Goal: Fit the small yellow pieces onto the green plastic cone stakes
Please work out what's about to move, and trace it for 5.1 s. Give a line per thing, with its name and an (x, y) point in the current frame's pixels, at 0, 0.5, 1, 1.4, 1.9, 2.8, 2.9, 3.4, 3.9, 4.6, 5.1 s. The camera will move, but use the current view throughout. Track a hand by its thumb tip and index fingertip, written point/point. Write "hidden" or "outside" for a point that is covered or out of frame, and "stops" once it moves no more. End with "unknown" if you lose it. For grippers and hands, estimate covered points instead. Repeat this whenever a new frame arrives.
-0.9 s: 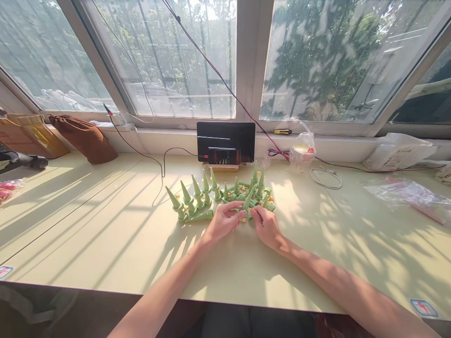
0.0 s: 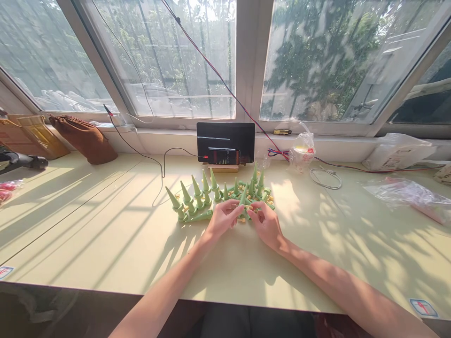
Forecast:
left hand: (245, 206)/(244, 207) (246, 206)/(247, 208) (247, 211)/(247, 209) (248, 215)/(246, 210) (249, 218)/(249, 211) (244, 206)/(245, 214) (245, 207)/(245, 216) (247, 212)/(248, 209) (248, 213)/(247, 207) (246, 206)/(245, 213) (248, 210)/(248, 212)
right hand: (251, 211)/(251, 209) (252, 210)/(252, 210) (253, 210)/(254, 214) (255, 210)/(258, 219) (256, 208)/(263, 221) (251, 212)/(249, 213) (251, 212)/(249, 214) (253, 210)/(255, 220) (252, 209)/(255, 220) (249, 212)/(250, 210) (251, 213)/(252, 216)

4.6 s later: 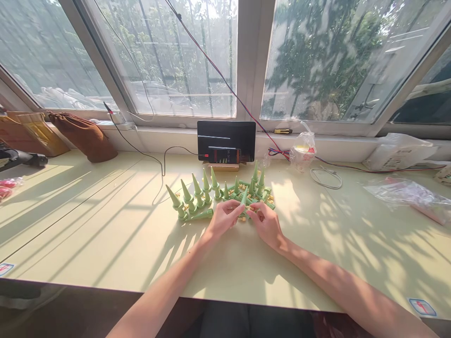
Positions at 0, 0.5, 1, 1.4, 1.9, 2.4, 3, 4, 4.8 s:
green plastic cone stake: (244, 201) (245, 202) (251, 207) (250, 203) (244, 202) (245, 203) stops
left hand: (246, 205)/(245, 212) (248, 209)/(248, 211) (252, 218)/(251, 212) (252, 215)/(250, 209) (245, 205)/(245, 211) (247, 210)/(248, 212) (249, 212)/(249, 209) (246, 207)/(247, 214) (248, 215)/(250, 209)
right hand: (249, 211)/(250, 209) (252, 212)/(252, 215) (258, 208)/(263, 222) (257, 205)/(262, 220) (249, 211)/(248, 209) (252, 210)/(250, 216) (253, 208)/(255, 219) (252, 211)/(251, 215) (254, 210)/(255, 219)

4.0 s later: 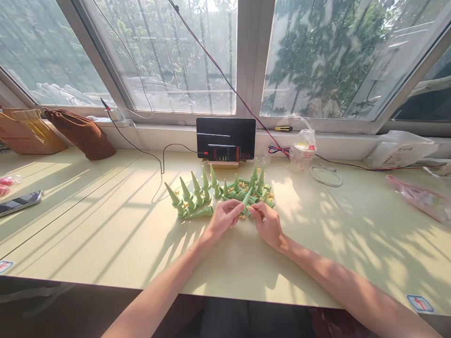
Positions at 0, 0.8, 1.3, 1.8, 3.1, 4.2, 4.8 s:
green plastic cone stake: (246, 201) (248, 203) (247, 204) (247, 204) (225, 220) (227, 228) (227, 228)
left hand: (245, 204)/(247, 211) (248, 213)/(249, 207) (247, 210)/(251, 203) (248, 211)/(255, 208) (229, 221)/(230, 216) (229, 209)/(230, 211) (236, 215)/(238, 217)
right hand: (252, 209)/(250, 212) (254, 208)/(255, 216) (251, 209)/(253, 216) (251, 210)/(253, 217) (245, 216)/(242, 217) stops

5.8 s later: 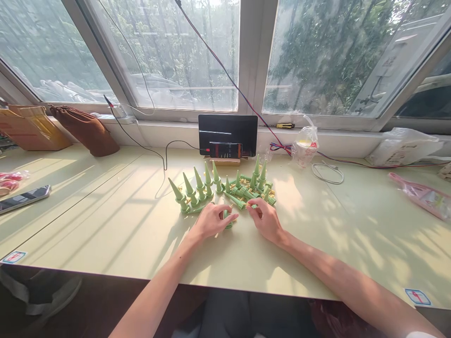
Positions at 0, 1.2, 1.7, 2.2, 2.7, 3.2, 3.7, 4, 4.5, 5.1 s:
green plastic cone stake: (227, 218) (232, 207) (233, 208) (235, 208) (236, 209) (236, 209) (237, 210) (236, 208) stops
small yellow plastic piece: (253, 206) (249, 207) (241, 209) stops
left hand: (237, 214)/(230, 218) (234, 210)/(237, 202) (236, 214)/(240, 202) (236, 215)/(241, 203) (237, 216)/(243, 203) (238, 216)/(244, 204) stops
right hand: (249, 207)/(248, 206) (248, 209)/(246, 209) (246, 211)/(243, 209) (245, 211)/(243, 210) (246, 209)/(245, 213) (246, 209)/(250, 219) (244, 212)/(257, 223) (244, 211)/(247, 217) (244, 212)/(245, 215) (246, 210)/(249, 221)

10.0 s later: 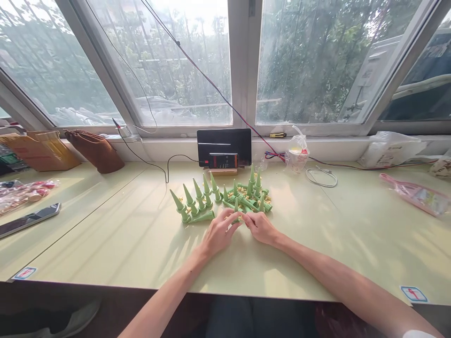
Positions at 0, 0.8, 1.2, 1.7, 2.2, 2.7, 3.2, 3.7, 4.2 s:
green plastic cone stake: (236, 210) (233, 197) (234, 197) hidden hidden hidden hidden hidden hidden
green plastic cone stake: (202, 217) (202, 217) (202, 217) (206, 217) (209, 217) (211, 217) (210, 219) (209, 223) (209, 225)
small yellow plastic piece: hidden hidden hidden (227, 216) (227, 216) (227, 216) (227, 216) (225, 218) (223, 227)
left hand: (238, 223)/(243, 215) (235, 199)/(237, 192) (234, 201)/(235, 195) (225, 198)/(227, 196) (215, 215)/(216, 211) (217, 219)/(220, 211) (215, 206)/(217, 206) (215, 205)/(220, 211) (217, 206)/(219, 212)
right hand: (243, 215)/(250, 229) (243, 215)/(250, 228) (243, 216)/(249, 229) (243, 216)/(250, 229) (242, 221)/(247, 231) (240, 230)/(239, 231) (240, 230)/(239, 231) (230, 220)/(231, 224) (228, 225)/(234, 232)

